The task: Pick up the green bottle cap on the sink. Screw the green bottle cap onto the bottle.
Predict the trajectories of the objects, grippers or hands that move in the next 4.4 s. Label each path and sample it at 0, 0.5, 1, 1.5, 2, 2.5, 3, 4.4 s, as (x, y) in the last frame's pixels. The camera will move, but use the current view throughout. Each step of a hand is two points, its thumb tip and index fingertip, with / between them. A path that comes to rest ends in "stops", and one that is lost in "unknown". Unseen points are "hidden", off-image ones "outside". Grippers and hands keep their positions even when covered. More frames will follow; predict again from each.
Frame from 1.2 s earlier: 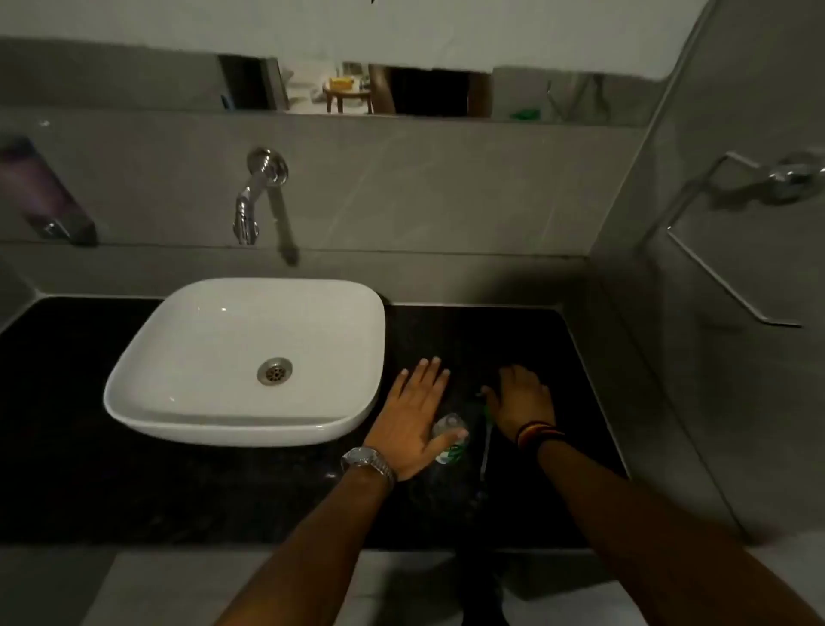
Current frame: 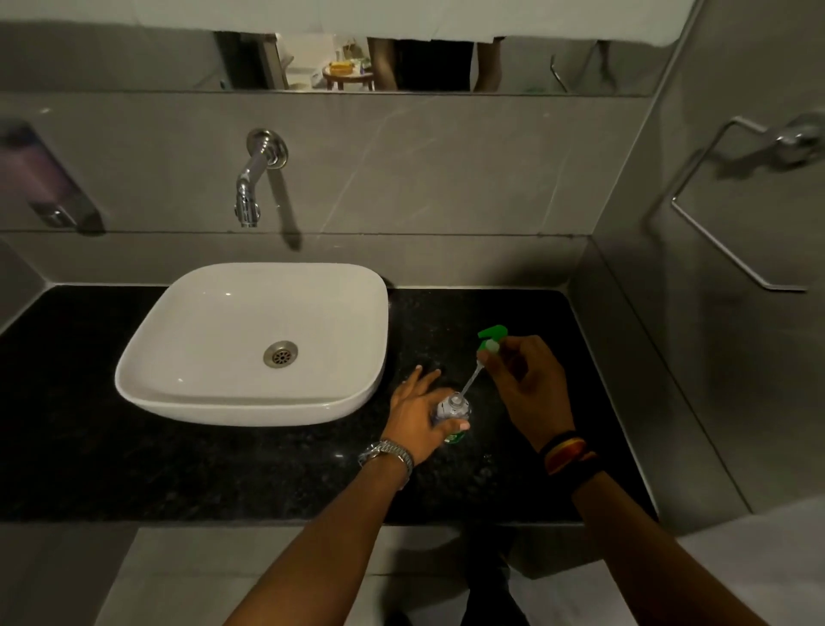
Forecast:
green pump bottle cap: (489, 345) (450, 377) (455, 380) (452, 387) (456, 387) stops
right hand: (484, 353)/(494, 351) (449, 389)/(454, 379) (453, 392)/(459, 380) (444, 404)/(465, 399) (450, 404)/(461, 393) (453, 406)/(463, 399) (447, 405)/(468, 401) (446, 406)/(466, 398)

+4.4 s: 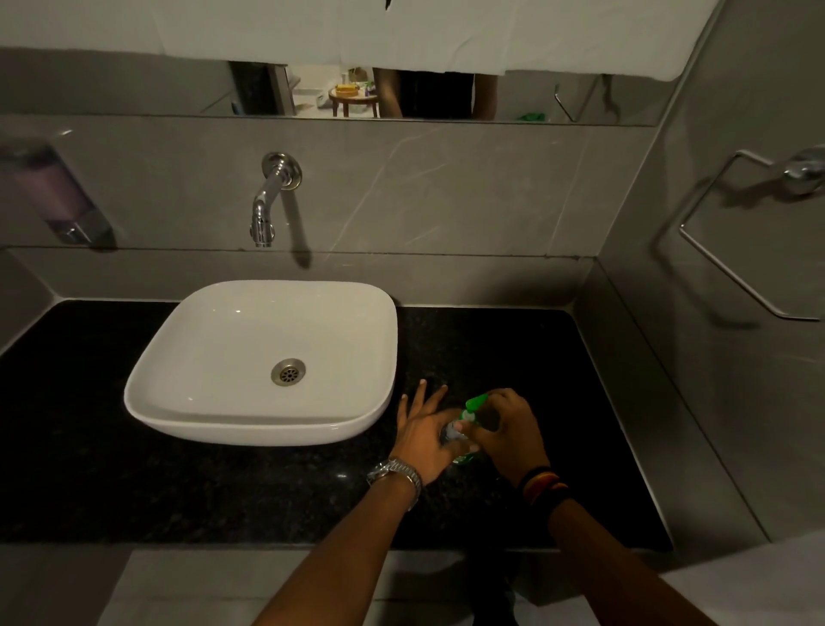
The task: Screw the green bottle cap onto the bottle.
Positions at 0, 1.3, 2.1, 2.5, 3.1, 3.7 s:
right hand: (457, 427)/(476, 419) (460, 431)/(465, 408) (459, 430)/(469, 414) (457, 427)/(472, 412) (457, 430)/(463, 411) (487, 428)/(495, 411)

